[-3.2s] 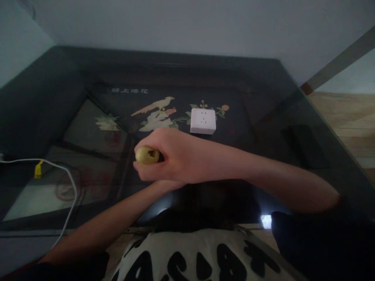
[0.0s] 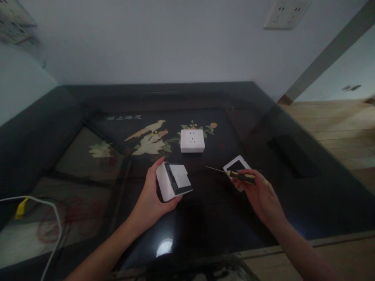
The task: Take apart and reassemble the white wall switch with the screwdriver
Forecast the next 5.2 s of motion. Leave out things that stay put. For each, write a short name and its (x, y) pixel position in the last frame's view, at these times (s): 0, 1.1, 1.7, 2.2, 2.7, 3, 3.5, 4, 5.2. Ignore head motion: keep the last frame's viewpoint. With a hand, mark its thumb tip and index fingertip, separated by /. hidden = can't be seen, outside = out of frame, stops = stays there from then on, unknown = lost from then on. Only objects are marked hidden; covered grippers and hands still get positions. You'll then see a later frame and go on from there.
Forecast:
yellow and black screwdriver: (234, 174) (236, 155) (235, 166) (227, 177) (223, 176) (217, 181) (217, 187) (216, 188) (229, 179)
white wall switch body with dark interior: (174, 181) (178, 187) (181, 178) stops
white square switch frame: (237, 169) (219, 167) (216, 169) stops
white rectangular rocker cover: (182, 180) (184, 186) (184, 181) (184, 181) (184, 181) (184, 181) (184, 181) (184, 181) (179, 159)
white rectangular rocker cover: (178, 170) (173, 190) (174, 184) stops
left hand: (179, 192)/(164, 159) (180, 198)/(182, 172) (188, 193)/(187, 168) (188, 193)/(188, 168) (189, 194)/(189, 168) (187, 194)/(188, 167) (186, 194)/(188, 168) (187, 194)/(188, 169) (172, 174)/(176, 162)
right hand: (255, 171)/(240, 173) (243, 154)/(239, 151) (254, 163)/(241, 166) (235, 167)/(227, 176) (233, 184)/(216, 179) (237, 186)/(218, 177) (221, 189)/(209, 182) (221, 191)/(213, 183) (237, 183)/(236, 177)

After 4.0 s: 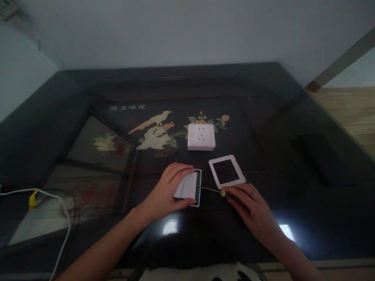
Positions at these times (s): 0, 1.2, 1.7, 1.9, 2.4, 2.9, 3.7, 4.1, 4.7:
yellow and black screwdriver: (227, 194) (244, 187) (234, 199) (232, 196) (227, 198) (236, 190) (249, 182) (247, 197) (233, 213)
white wall switch body with dark interior: (187, 187) (187, 187) (189, 198) stops
white rectangular rocker cover: (190, 186) (186, 159) stops
white rectangular rocker cover: (179, 189) (179, 189) (183, 196) (183, 196) (183, 196) (168, 165) (172, 162) stops
left hand: (194, 200)/(195, 172) (178, 179)/(183, 164) (184, 213)/(189, 180) (186, 211)/(189, 180) (186, 213)/(190, 180) (175, 174)/(172, 154) (160, 168)/(145, 186) (172, 186)/(174, 183) (190, 206)/(194, 183)
right hand: (232, 198)/(223, 189) (252, 194)/(253, 187) (244, 191)/(241, 199) (241, 188)/(238, 196) (235, 186)/(233, 195) (247, 183)/(243, 188) (282, 181)/(270, 177) (269, 183)/(260, 190) (217, 203)/(227, 201)

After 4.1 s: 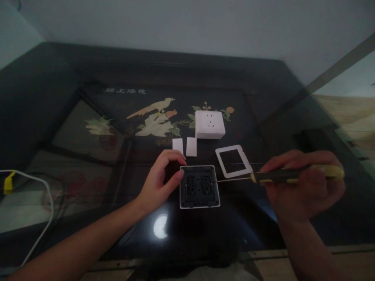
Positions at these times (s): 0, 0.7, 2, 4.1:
yellow and black screwdriver: (272, 177) (268, 189) (242, 176) (242, 172)
left hand: (182, 169)/(183, 166) (198, 193)/(204, 168) (199, 199)/(204, 168) (198, 199)/(204, 167)
right hand: (304, 159)/(289, 169) (247, 180)/(257, 178) (247, 177)/(220, 169) (253, 175)/(224, 152)

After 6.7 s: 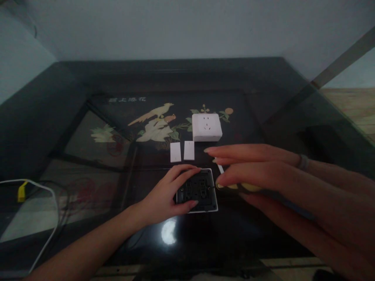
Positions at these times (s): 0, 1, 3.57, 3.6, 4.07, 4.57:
yellow and black screwdriver: (231, 186) (232, 185) (222, 189) (224, 188) (222, 180) (228, 172)
right hand: (249, 194)/(216, 178) (217, 192)/(204, 174) (225, 187)/(202, 179) (228, 184)/(200, 176) (227, 186)/(200, 164) (232, 175)/(197, 160)

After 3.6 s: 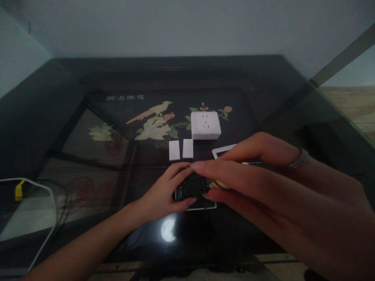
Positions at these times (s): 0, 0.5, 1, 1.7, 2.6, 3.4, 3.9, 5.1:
yellow and black screwdriver: (217, 184) (216, 177) (221, 169) (206, 163) (162, 165) (171, 153) (186, 168) (180, 159)
left hand: (194, 200)/(200, 169) (194, 199)/(199, 169) (193, 199)/(200, 168) (187, 185)/(193, 165) (170, 166)/(166, 137) (177, 160)/(176, 131) (193, 180)/(212, 158) (200, 180)/(212, 159)
right hand: (221, 180)/(194, 173) (221, 183)/(195, 161) (226, 172)/(192, 157) (208, 175)/(191, 139) (202, 211)/(192, 173) (207, 197)/(200, 165) (206, 197)/(199, 165) (202, 209)/(202, 161)

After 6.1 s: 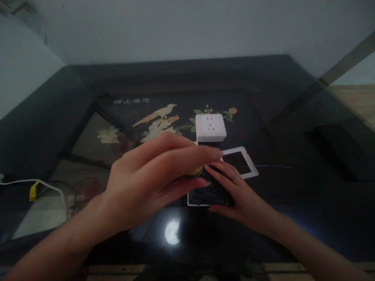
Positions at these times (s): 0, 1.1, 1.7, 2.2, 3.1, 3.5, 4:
yellow and black screwdriver: (196, 171) (189, 170) (186, 171) (182, 168) (188, 163) (189, 173) (189, 172)
left hand: (201, 180)/(220, 154) (200, 180)/(212, 152) (205, 187)/(214, 153) (202, 177)/(213, 156) (198, 170)/(209, 151) (190, 184)/(221, 157) (192, 183)/(222, 146)

